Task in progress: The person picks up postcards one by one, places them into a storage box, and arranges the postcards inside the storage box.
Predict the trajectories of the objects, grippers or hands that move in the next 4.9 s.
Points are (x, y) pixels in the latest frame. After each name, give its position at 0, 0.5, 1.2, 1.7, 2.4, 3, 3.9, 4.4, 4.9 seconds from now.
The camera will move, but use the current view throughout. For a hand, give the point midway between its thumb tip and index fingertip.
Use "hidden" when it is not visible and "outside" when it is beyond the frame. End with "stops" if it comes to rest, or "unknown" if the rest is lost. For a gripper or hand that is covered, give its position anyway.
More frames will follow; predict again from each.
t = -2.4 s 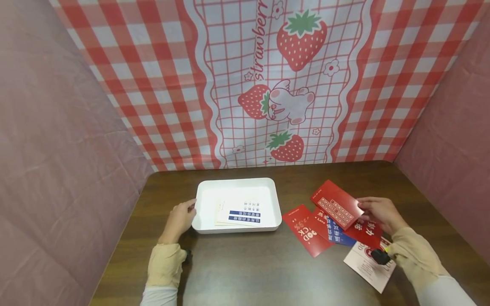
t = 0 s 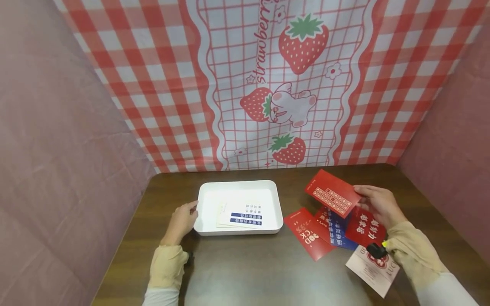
red postcard with rows of boxed characters: (333, 193) (329, 190) (322, 179) (313, 179) (295, 178) (283, 189) (265, 201) (256, 203) (247, 209)
right hand: (358, 185) (353, 182) (347, 171) (338, 171) (319, 170) (304, 180) (287, 189) (276, 191) (271, 194)

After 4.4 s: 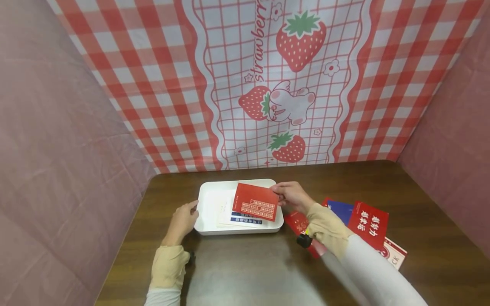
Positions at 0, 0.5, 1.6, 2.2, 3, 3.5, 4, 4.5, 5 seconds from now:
red postcard with rows of boxed characters: (256, 202) (247, 208) (243, 211) stops
right hand: (276, 189) (271, 193) (274, 191) (281, 190) (292, 194) (295, 202) (298, 211) (299, 219) (301, 222)

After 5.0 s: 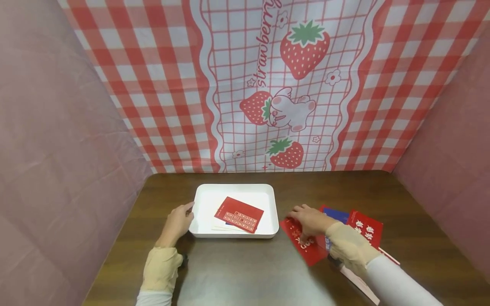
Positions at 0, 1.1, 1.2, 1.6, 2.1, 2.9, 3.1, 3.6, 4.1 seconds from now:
red GOOD LUCK postcard: (305, 241) (309, 238) (309, 239) (308, 236) (300, 229) (293, 218) (293, 217) (291, 210) (292, 205)
right hand: (297, 228) (302, 220) (303, 219) (305, 211) (307, 205) (310, 198) (311, 197) (311, 195) (314, 193)

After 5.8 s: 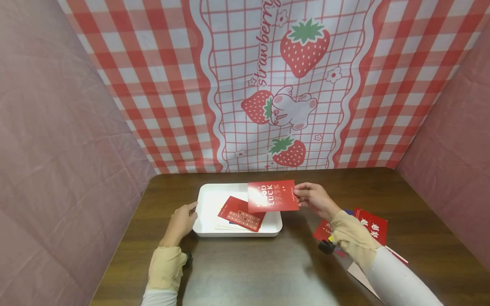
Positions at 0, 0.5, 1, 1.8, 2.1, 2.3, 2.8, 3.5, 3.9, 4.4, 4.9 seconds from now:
red GOOD LUCK postcard: (273, 196) (264, 199) (259, 203) (245, 216) stops
right hand: (297, 190) (288, 194) (284, 197) (277, 203) (279, 202) (281, 200) (286, 200) (297, 203) (304, 206) (317, 207) (326, 209)

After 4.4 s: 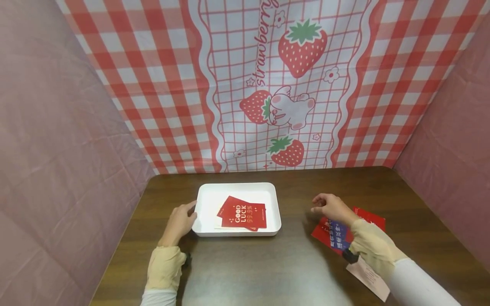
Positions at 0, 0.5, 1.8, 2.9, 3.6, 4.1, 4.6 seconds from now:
red postcard with large white Chinese calligraphy: (370, 221) (370, 221) (367, 233) stops
right hand: (316, 206) (325, 208) (353, 214) (365, 220) (365, 219) (368, 220) (370, 220)

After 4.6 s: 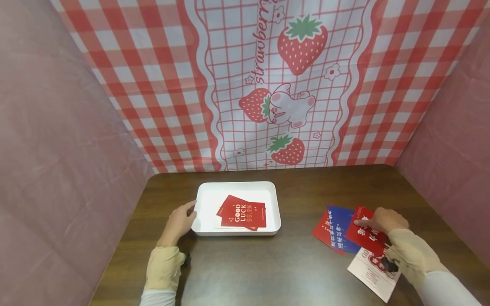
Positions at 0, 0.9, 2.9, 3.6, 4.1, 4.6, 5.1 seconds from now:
red postcard with large white Chinese calligraphy: (366, 231) (364, 229) (356, 224) (350, 223) (347, 220) (345, 213) (343, 208)
right hand: (371, 220) (364, 218) (373, 218) (369, 217) (370, 216) (367, 207) (364, 203)

